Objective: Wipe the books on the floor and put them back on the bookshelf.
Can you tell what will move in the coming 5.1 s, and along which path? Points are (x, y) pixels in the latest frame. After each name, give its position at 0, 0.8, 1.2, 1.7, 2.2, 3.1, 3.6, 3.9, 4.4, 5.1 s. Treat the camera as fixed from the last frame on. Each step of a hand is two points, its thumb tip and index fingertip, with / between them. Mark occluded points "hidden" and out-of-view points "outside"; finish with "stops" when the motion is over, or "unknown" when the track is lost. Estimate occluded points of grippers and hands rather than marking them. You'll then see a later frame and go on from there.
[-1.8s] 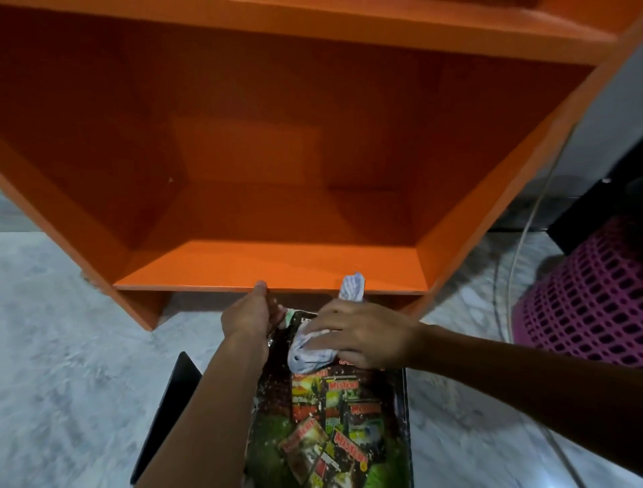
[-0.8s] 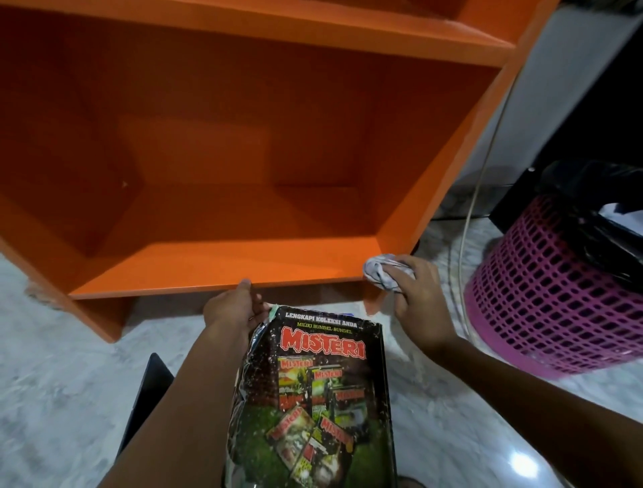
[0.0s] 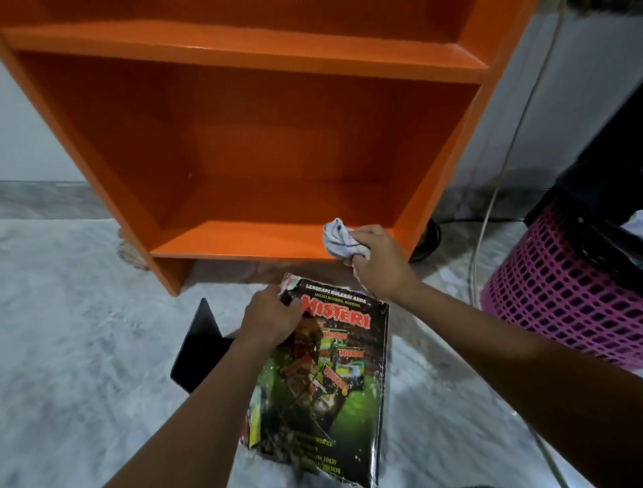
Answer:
white checked rag: (343, 241) (339, 364) (240, 417) (376, 330) (369, 356) (371, 296) (339, 304) (305, 311) (367, 282) (272, 309)
Misteri magazine: (321, 374) (315, 385) (316, 380) (312, 384) (315, 380) (318, 378) (317, 393) (313, 395) (317, 395) (308, 399)
left hand: (299, 296)/(280, 290) (237, 424)/(236, 432) (230, 426)/(237, 432) (231, 431)/(231, 439) (234, 429)/(234, 430) (250, 405)/(249, 405) (248, 431)/(244, 437) (249, 434)/(245, 438) (249, 440)/(243, 446) (253, 312)/(261, 319)
right hand: (355, 255)/(344, 240) (341, 375)/(337, 350) (257, 454)/(250, 424) (385, 346)/(377, 334) (381, 380)/(372, 353) (379, 315)/(376, 299) (349, 325)/(345, 306) (314, 326)/(304, 313) (374, 297)/(364, 299) (288, 327)/(273, 305)

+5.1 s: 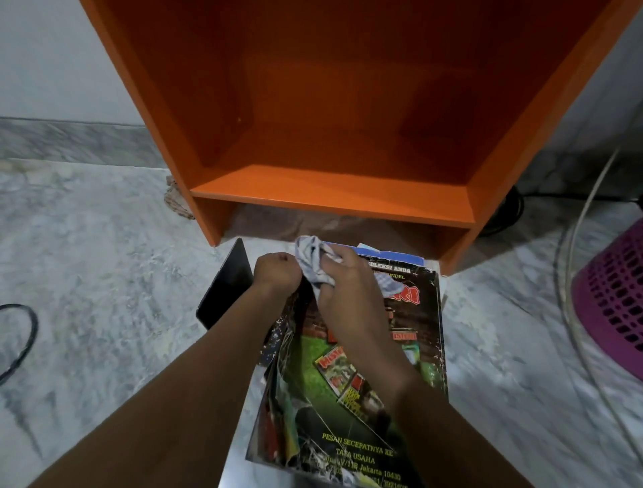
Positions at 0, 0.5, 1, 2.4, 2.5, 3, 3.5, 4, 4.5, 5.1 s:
white checked rag: (314, 260) (456, 248) (367, 238) (470, 292) (482, 287) (493, 316) (277, 361) (441, 296) (403, 234) (463, 257)
Misteri magazine: (347, 367) (358, 362) (352, 363) (318, 328) (351, 321) (372, 364) (370, 366) (360, 364) (362, 368) (367, 373)
left hand: (293, 264)/(300, 271) (309, 256)/(306, 268) (306, 260)/(306, 271) (363, 192)/(356, 195) (394, 231)/(382, 203) (441, 317)/(432, 327) (272, 348)/(274, 360) (286, 339)/(281, 354) (289, 347)/(278, 360) (292, 345)/(281, 355)
right hand: (331, 282)/(316, 256) (464, 273)/(460, 253) (375, 257)/(377, 237) (460, 303)/(451, 301) (466, 296)/(459, 303) (485, 319)/(477, 316) (279, 415)/(278, 383) (439, 323)/(447, 293) (406, 256)/(407, 242) (464, 282)/(462, 266)

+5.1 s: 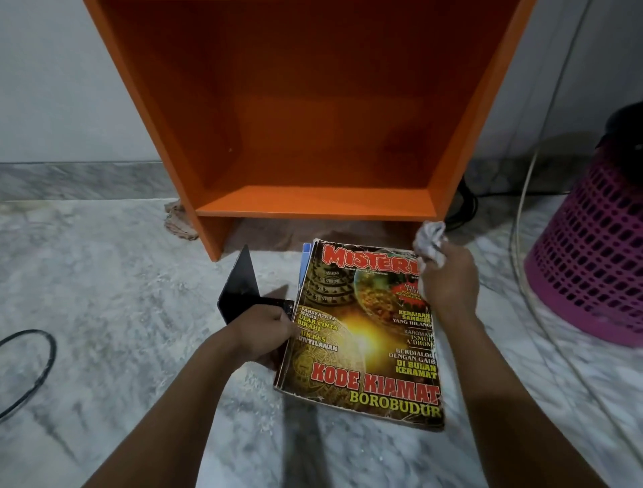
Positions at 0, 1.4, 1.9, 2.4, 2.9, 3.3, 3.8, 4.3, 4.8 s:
white checked rag: (429, 242) outside outside outside outside (355, 152) (382, 299) (376, 309) (307, 343)
Misteri magazine: (362, 328) hidden outside outside outside outside hidden hidden hidden
left hand: (298, 326)/(291, 333) outside outside outside outside (214, 64)/(217, 76) (312, 374)/(291, 371) (302, 376)/(291, 382) (296, 378)/(290, 369)
right hand: (432, 262)/(429, 250) outside outside outside outside (339, 159)/(341, 139) (382, 322)/(384, 301) (392, 340)/(383, 310) (333, 362)/(311, 332)

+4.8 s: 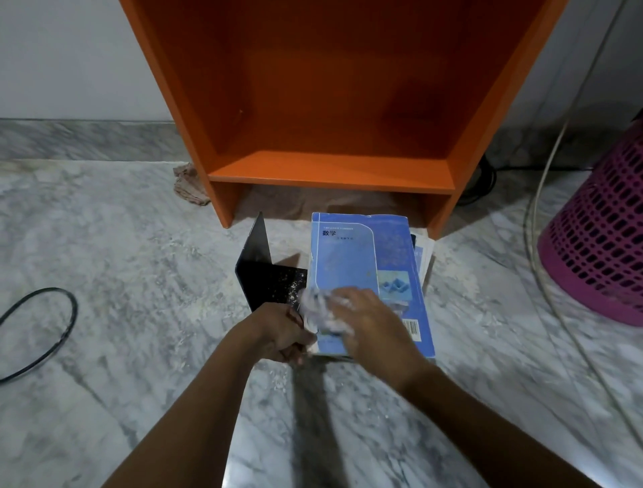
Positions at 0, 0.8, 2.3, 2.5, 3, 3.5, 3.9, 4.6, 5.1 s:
white checked rag: (321, 310) (399, 201) (462, 234) (463, 233) (442, 255) (312, 301) (359, 288) (367, 274) (304, 273)
blue math textbook: (368, 282) (368, 282) (385, 190) (370, 281) (377, 296) (383, 295) (376, 293) (377, 296) (379, 290)
left hand: (311, 343)/(305, 334) (316, 341)/(302, 329) (378, 249)/(362, 233) (418, 311)/(409, 294) (332, 273)/(322, 280) (270, 329)/(274, 337) (299, 325)/(304, 333) (302, 326)/(299, 333) (308, 328)/(302, 330)
right hand: (346, 329)/(325, 300) (408, 212)/(412, 207) (461, 236)/(456, 231) (463, 234)/(459, 227) (437, 259)/(434, 257) (322, 333)/(316, 304) (371, 324)/(364, 290) (387, 298)/(375, 269) (323, 291)/(307, 262)

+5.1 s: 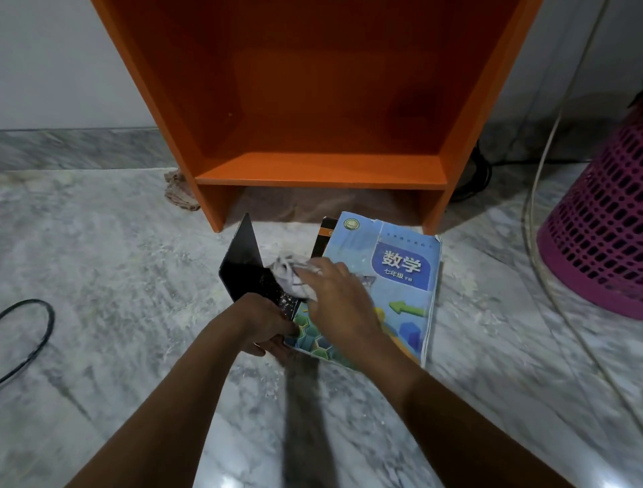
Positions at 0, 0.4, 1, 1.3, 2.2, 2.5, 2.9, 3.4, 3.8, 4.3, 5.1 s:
white checked rag: (292, 275) (431, 207) (419, 211) (445, 249) (410, 248) (428, 216) outside outside outside outside (342, 41)
blue math textbook: (370, 290) (365, 297) (365, 296) (364, 298) (352, 306) (355, 276) outside hidden outside outside outside
left hand: (297, 331)/(292, 334) (301, 328)/(292, 338) (301, 328)/(292, 338) (301, 322)/(286, 330) (325, 282)/(325, 268) (338, 244)/(346, 229) outside outside outside outside (259, 42)/(254, 66)
right hand: (313, 292)/(295, 263) (431, 228)/(438, 212) (421, 229)/(429, 218) (439, 266)/(449, 255) (406, 265)/(417, 249) (428, 237)/(432, 212) outside outside outside outside (336, 46)/(329, 24)

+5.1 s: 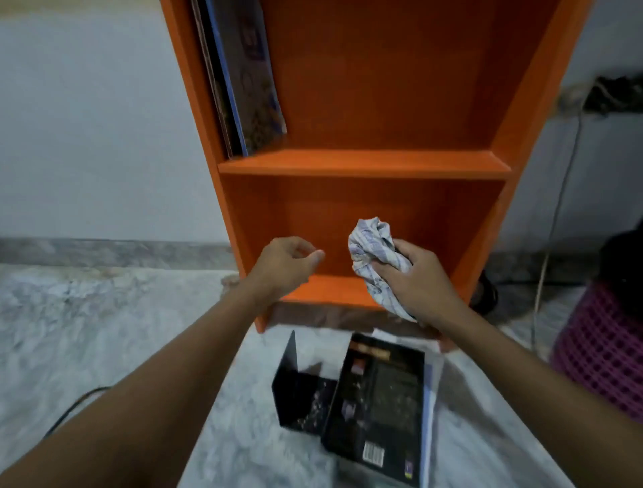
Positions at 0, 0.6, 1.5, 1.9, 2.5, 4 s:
white checked rag: (375, 257) (352, 403) (332, 386) (395, 324) (376, 333) (344, 440)
left hand: (323, 248)/(317, 255) (328, 437)/(331, 442) (334, 432)/(331, 437) (335, 431)/(332, 438) (335, 432)/(329, 437) (322, 439)/(329, 442)
right hand: (371, 261)/(367, 246) (363, 435)/(356, 399) (354, 405)/(334, 379) (402, 340)/(404, 318) (385, 352)/(384, 329) (360, 479)/(346, 444)

